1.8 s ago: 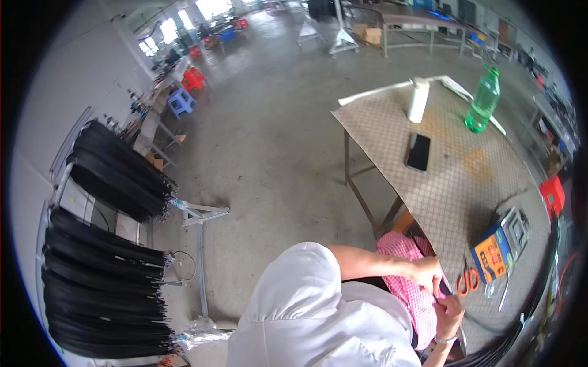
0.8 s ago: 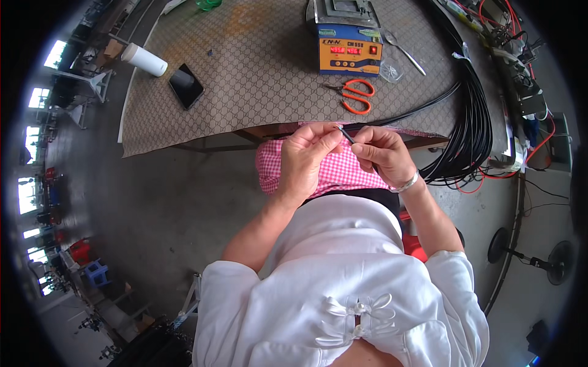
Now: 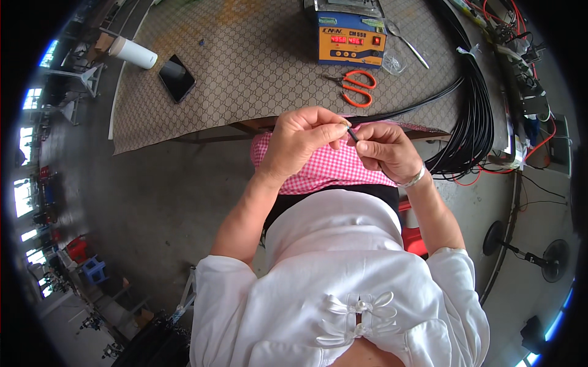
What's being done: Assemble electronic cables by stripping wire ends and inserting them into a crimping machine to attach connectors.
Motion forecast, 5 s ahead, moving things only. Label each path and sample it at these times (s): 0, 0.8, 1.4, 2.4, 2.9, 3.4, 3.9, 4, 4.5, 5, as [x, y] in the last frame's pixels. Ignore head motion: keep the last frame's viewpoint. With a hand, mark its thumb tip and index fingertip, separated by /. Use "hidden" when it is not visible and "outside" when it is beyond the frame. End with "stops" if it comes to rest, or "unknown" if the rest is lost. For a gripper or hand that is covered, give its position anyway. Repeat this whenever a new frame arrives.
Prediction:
black cable with stripped end: [353, 135] [356, 134] [358, 121] [354, 118] [350, 122] [358, 120] [352, 136] [354, 127] [355, 118] [355, 122]
left hand: [341, 126]/[345, 127] [345, 125]/[343, 125] [348, 109]/[350, 108] [343, 113]/[347, 108] [335, 112]/[338, 117] [343, 115]/[349, 114] [343, 124]/[346, 125] [342, 118]/[346, 118] [340, 112]/[347, 115] [334, 109]/[345, 119]
right hand: [361, 144]/[356, 146] [361, 143]/[365, 146] [364, 131]/[365, 135] [363, 129]/[361, 134] [358, 132]/[359, 136] [367, 128]/[366, 133] [360, 145]/[361, 147] [363, 136]/[363, 139] [363, 129]/[361, 133] [364, 132]/[361, 135]

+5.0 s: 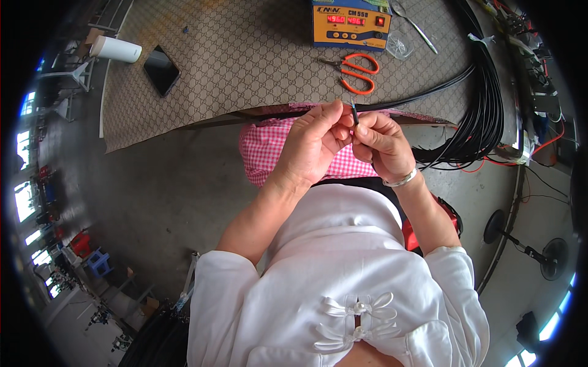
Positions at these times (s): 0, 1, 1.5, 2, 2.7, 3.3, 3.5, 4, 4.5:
black cable with stripped end: [355, 115] [355, 114] [353, 116] [363, 109] [417, 53] [412, 51] stops
right hand: [364, 126]/[361, 129] [365, 125]/[362, 128] [365, 127]/[361, 131] [373, 121]/[369, 123] [423, 58]/[426, 56] [420, 52]/[419, 52] [424, 50]/[422, 50] stops

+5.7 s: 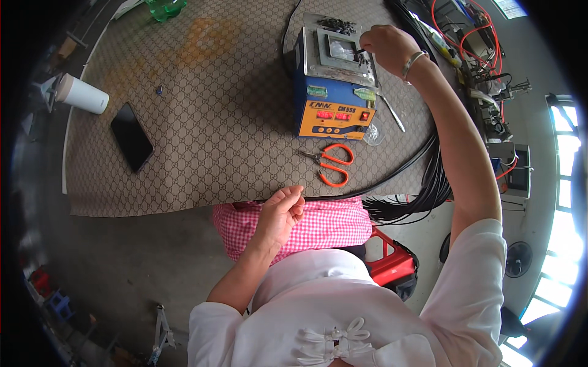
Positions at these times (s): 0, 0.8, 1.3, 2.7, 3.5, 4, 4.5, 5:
right hand: [374, 44]/[369, 46] [370, 45]/[367, 45] [370, 43]/[364, 44] [373, 49]/[370, 46] [370, 51]/[359, 47] [370, 57]/[363, 51] unknown

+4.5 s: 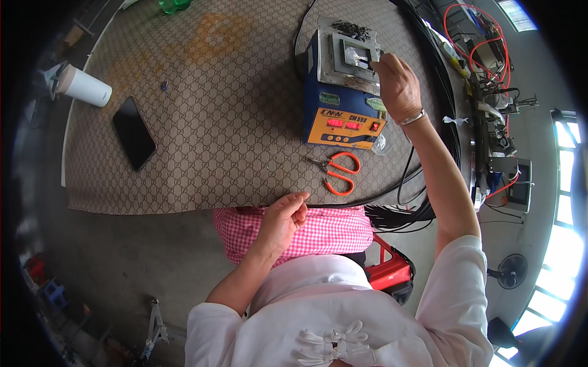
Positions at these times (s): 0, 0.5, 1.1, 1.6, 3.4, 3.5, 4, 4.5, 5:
black cable with stripped end: [373, 58] [378, 56] [375, 54] [366, 56] [402, 167] [403, 168] [403, 143] [383, 69] [367, 61]
left hand: [300, 198]/[307, 195] [300, 197]/[307, 195] [300, 198]/[307, 195] [300, 197]/[308, 195] [341, 210]/[349, 203] [342, 211]/[350, 204] [337, 186]/[344, 179] [296, 175]/[301, 174] [295, 179]/[299, 177]

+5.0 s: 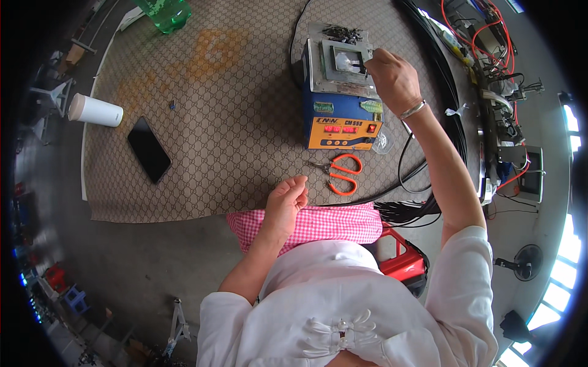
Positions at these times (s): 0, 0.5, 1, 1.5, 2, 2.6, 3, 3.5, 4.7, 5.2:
black cable with stripped end: [360, 64] [361, 66] [348, 137] [323, 203] [309, 236] [311, 242] [311, 243] [310, 238] [320, 230] [319, 228]
orange-handled scissors: [338, 172] [338, 172] [338, 172] [338, 172] [345, 175] [360, 214] [360, 213] [356, 212] [355, 197] [338, 176]
left hand: [301, 182]/[304, 180] [300, 181]/[304, 182] [326, 158]/[329, 143] [310, 178]/[321, 172] [303, 194]/[311, 190] [311, 200]/[319, 201] [314, 201]/[318, 207] [313, 199]/[317, 199] stops
right hand: [377, 69]/[372, 67] [376, 68]/[371, 66] [354, 145]/[356, 142] [347, 169]/[346, 158] [345, 176]/[338, 164] [348, 221]/[335, 204] [347, 224]/[335, 206] [342, 218]/[334, 205] [341, 200]/[339, 187] [340, 177]/[337, 162]

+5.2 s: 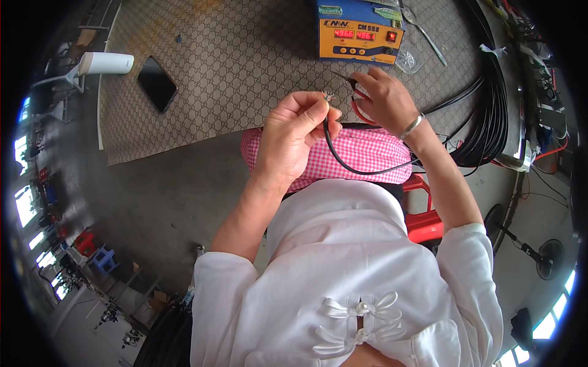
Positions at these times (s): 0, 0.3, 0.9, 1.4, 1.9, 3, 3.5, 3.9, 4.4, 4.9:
black cable with stripped end: [328, 139] [328, 137] [341, 134] [324, 132] stops
orange-handled scissors: [358, 95] [360, 93] [364, 81] [363, 89] [372, 121] [370, 122] [367, 126] [364, 128] [371, 127] [370, 125]
right hand: [361, 95]/[357, 78] [364, 86]/[356, 72] [337, 122]/[334, 114] [362, 94]/[365, 78] [358, 121]/[344, 116] [354, 118]/[340, 120] [351, 127]/[345, 121] [348, 132]/[348, 117] [352, 123]/[354, 136] [351, 123]/[352, 132]

